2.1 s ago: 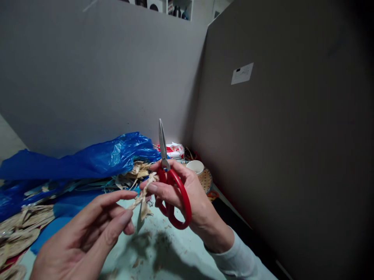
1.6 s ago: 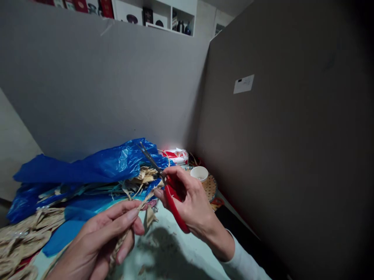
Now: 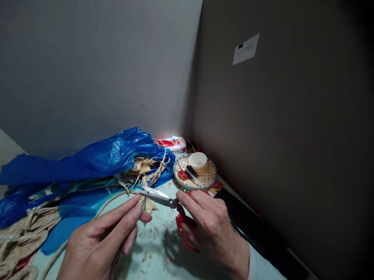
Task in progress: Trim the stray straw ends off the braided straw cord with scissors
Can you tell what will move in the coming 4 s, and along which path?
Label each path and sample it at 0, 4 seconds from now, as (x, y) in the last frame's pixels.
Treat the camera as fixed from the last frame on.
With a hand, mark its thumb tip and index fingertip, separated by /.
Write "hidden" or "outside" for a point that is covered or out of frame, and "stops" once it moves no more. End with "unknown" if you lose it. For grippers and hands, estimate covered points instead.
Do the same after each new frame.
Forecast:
red-handled scissors: (175, 205) (189, 194)
braided straw cord: (142, 202) (164, 210)
left hand: (146, 210)/(137, 197) (170, 222)/(165, 210)
right hand: (186, 208)/(177, 200) (182, 208)/(183, 194)

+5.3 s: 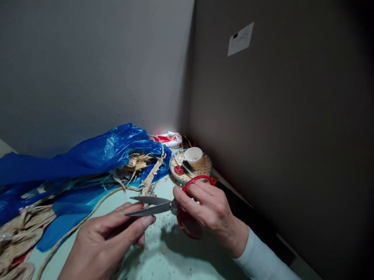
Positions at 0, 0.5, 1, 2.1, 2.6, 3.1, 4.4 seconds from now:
red-handled scissors: (176, 207) (181, 191) (190, 181) (191, 177) (191, 178) (188, 179) (172, 201)
braided straw cord: (146, 202) (149, 201) (173, 210) (173, 207) (175, 208) (173, 209) (149, 211)
left hand: (153, 217)/(149, 232) (158, 213)/(153, 205) unknown
right hand: (180, 200)/(172, 193) (180, 194)/(177, 194) (178, 188)/(179, 180) (181, 187)/(183, 178) (180, 188)/(182, 178) (177, 191)/(180, 178) (174, 215)/(170, 202)

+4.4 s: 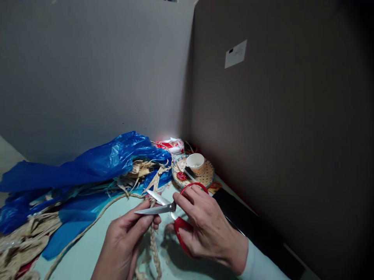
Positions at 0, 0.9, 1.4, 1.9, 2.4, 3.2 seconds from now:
red-handled scissors: (175, 208) (178, 207) (187, 192) (188, 195) (190, 188) hidden
braided straw cord: (153, 218) (156, 210) (173, 218) (174, 220) (160, 215) hidden
left hand: (158, 212)/(159, 204) (160, 214)/(158, 205) (174, 221)/(172, 237) (177, 223)/(170, 237) (145, 223)/(147, 220) (137, 255)/(137, 233)
right hand: (177, 222)/(173, 209) (186, 214)/(179, 212) (173, 200)/(180, 192) (172, 208)/(181, 192) (171, 199)/(181, 186) unknown

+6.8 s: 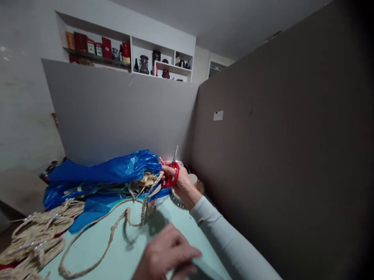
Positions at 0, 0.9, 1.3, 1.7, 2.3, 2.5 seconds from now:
red-handled scissors: (174, 164) (177, 173) (175, 174) (174, 174) (174, 175) (179, 172)
braided straw cord: (144, 204) (163, 189) (161, 188) (160, 188) (160, 188) (161, 191)
right hand: (164, 161)/(161, 160) (167, 176)/(170, 173) (164, 178)/(167, 174) (164, 178)/(167, 175) (165, 179)/(169, 175) (171, 175)/(173, 171)

